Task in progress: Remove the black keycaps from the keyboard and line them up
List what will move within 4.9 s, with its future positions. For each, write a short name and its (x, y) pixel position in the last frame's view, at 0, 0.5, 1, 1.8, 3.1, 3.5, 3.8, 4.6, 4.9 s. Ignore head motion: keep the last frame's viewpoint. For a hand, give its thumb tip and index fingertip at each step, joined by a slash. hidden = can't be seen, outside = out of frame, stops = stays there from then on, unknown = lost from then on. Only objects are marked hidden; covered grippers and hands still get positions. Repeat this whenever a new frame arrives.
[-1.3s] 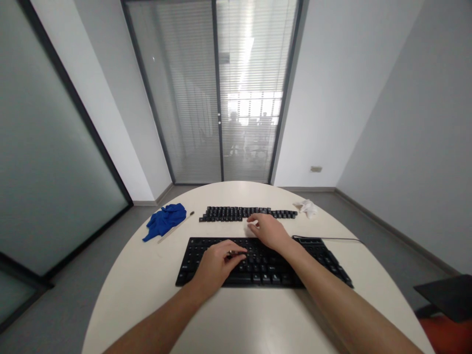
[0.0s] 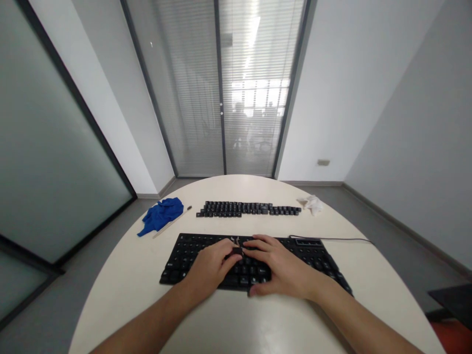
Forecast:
small black keycap: hidden hidden hidden hidden (244, 258) (247, 252) (254, 237) (244, 216) (244, 216)
right hand: (252, 299)/(241, 252) (253, 297)/(239, 254) (251, 296)/(240, 258) (244, 265)/(240, 264) (247, 261)/(241, 254) (249, 252)/(245, 249) (257, 238)/(253, 235) (249, 216)/(245, 217) (248, 214)/(244, 216)

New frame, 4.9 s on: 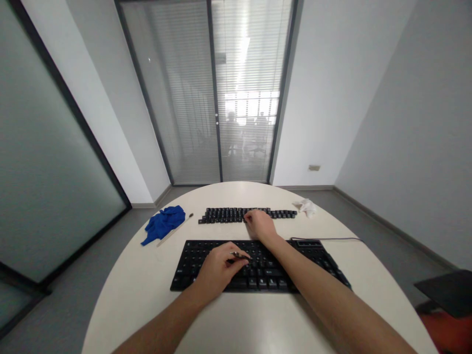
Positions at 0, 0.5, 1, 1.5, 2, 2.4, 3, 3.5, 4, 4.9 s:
black keyboard: (256, 265) (256, 265) (255, 267) (247, 268) stops
wire keycap puller: (240, 257) (240, 256) (240, 253) (242, 252) (238, 248) (234, 245) (241, 254) stops
small black keycap: hidden hidden hidden hidden hidden (245, 262) (250, 260) (251, 256) (262, 235) (252, 221)
left hand: (246, 259)/(251, 260) (245, 258)/(250, 260) (247, 257)/(249, 257) (245, 259)/(243, 263) (242, 254)/(240, 263) (241, 249)/(241, 252) (246, 257)/(250, 260) stops
right hand: (249, 219)/(245, 221) (250, 219)/(246, 219) (276, 295)/(258, 248) (264, 300)/(247, 249) (258, 297)/(246, 249) (255, 290)/(246, 249) (250, 265)/(246, 260) (254, 256)/(247, 255) (265, 235)/(260, 233) (255, 220)/(253, 220)

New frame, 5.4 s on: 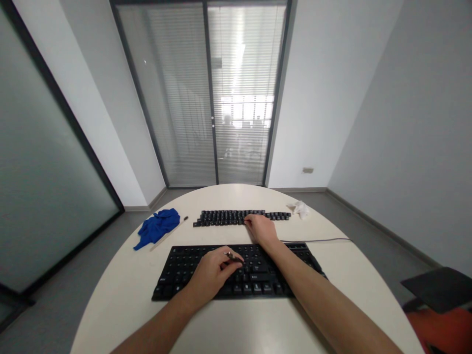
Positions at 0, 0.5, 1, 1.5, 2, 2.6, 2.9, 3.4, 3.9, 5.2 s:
wire keycap puller: (235, 259) (233, 257) (236, 254) (249, 257) (237, 249) (241, 255) (242, 258) stops
small black keycap: hidden hidden hidden hidden (248, 264) (250, 263) (251, 260) (252, 247) (256, 242) (247, 223)
left hand: (240, 262)/(244, 263) (239, 261)/(243, 262) (242, 259)/(242, 264) (250, 263)/(251, 267) (244, 254)/(244, 260) (245, 258)/(248, 261) (248, 262)/(252, 265) (247, 263)/(251, 263) stops
right hand: (248, 221)/(245, 221) (250, 221)/(247, 218) (258, 270)/(250, 251) (259, 271)/(250, 255) (255, 271)/(249, 267) (252, 266)/(245, 259) (253, 259)/(245, 260) (260, 251)/(250, 249) (259, 244)/(255, 241) (249, 222)/(248, 222)

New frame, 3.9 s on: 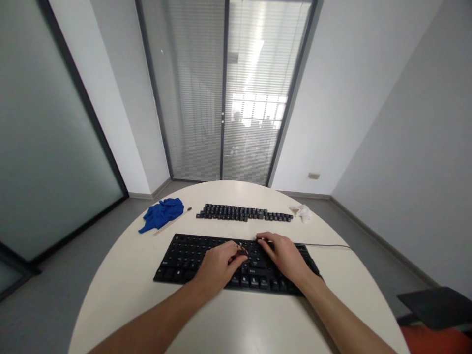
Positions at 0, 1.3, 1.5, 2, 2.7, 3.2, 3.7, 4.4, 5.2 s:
wire keycap puller: (241, 252) (242, 252) (243, 252) (242, 252) (243, 250) (244, 250) (244, 247) (246, 250) (256, 253)
small black keycap: (257, 239) (250, 219) stops
left hand: (245, 255)/(246, 256) (246, 256)/(247, 258) (246, 256)/(247, 258) (246, 256)/(246, 256) (248, 256)/(246, 259) (247, 257)/(246, 252) (249, 257)/(248, 255) (248, 257)/(249, 250) (258, 262)/(260, 258)
right hand: (261, 241)/(257, 238) (252, 219)/(250, 219) (252, 219)/(250, 219) (257, 218)/(255, 217) (271, 272)/(263, 254) (257, 271)/(252, 263) (250, 262)/(247, 264) (255, 263)/(252, 266) (263, 265)/(260, 270)

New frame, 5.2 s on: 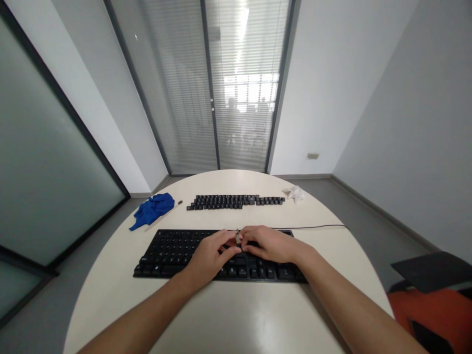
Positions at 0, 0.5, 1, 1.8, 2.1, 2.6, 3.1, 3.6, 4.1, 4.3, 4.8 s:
wire keycap puller: (238, 239) (235, 238) (230, 236) (224, 231) (227, 234) (224, 230) (225, 234) (224, 237) (222, 235) stops
wide black keycap: (237, 262) (237, 262) (237, 262) (237, 262) (237, 262) (259, 235) (254, 219) (252, 218) (249, 211) (248, 208) (247, 207)
left hand: (240, 248)/(242, 243) (237, 245)/(240, 239) (232, 240)/(236, 238) (227, 234)/(229, 231) (228, 237)/(232, 234) (226, 233)/(229, 229) (226, 239)/(231, 235) (224, 244)/(230, 237) (222, 241)/(229, 235) stops
right hand: (247, 249)/(244, 255) (246, 250)/(239, 251) (243, 257)/(236, 252) (242, 254)/(235, 249) (242, 249)/(238, 246) (254, 238)/(252, 234) (262, 222)/(256, 218) (260, 220)/(257, 217) (255, 212)/(253, 211) (254, 209)/(252, 207) (253, 209)/(251, 205)

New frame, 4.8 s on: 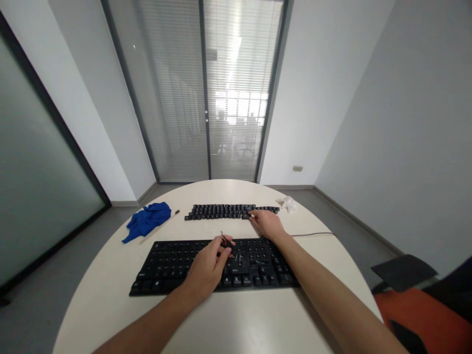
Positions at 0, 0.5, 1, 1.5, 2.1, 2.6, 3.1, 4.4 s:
right hand: (252, 218)/(250, 214) (251, 217)/(249, 214) (256, 221)/(256, 216) (259, 225)/(255, 219) (252, 218)/(249, 213) stops

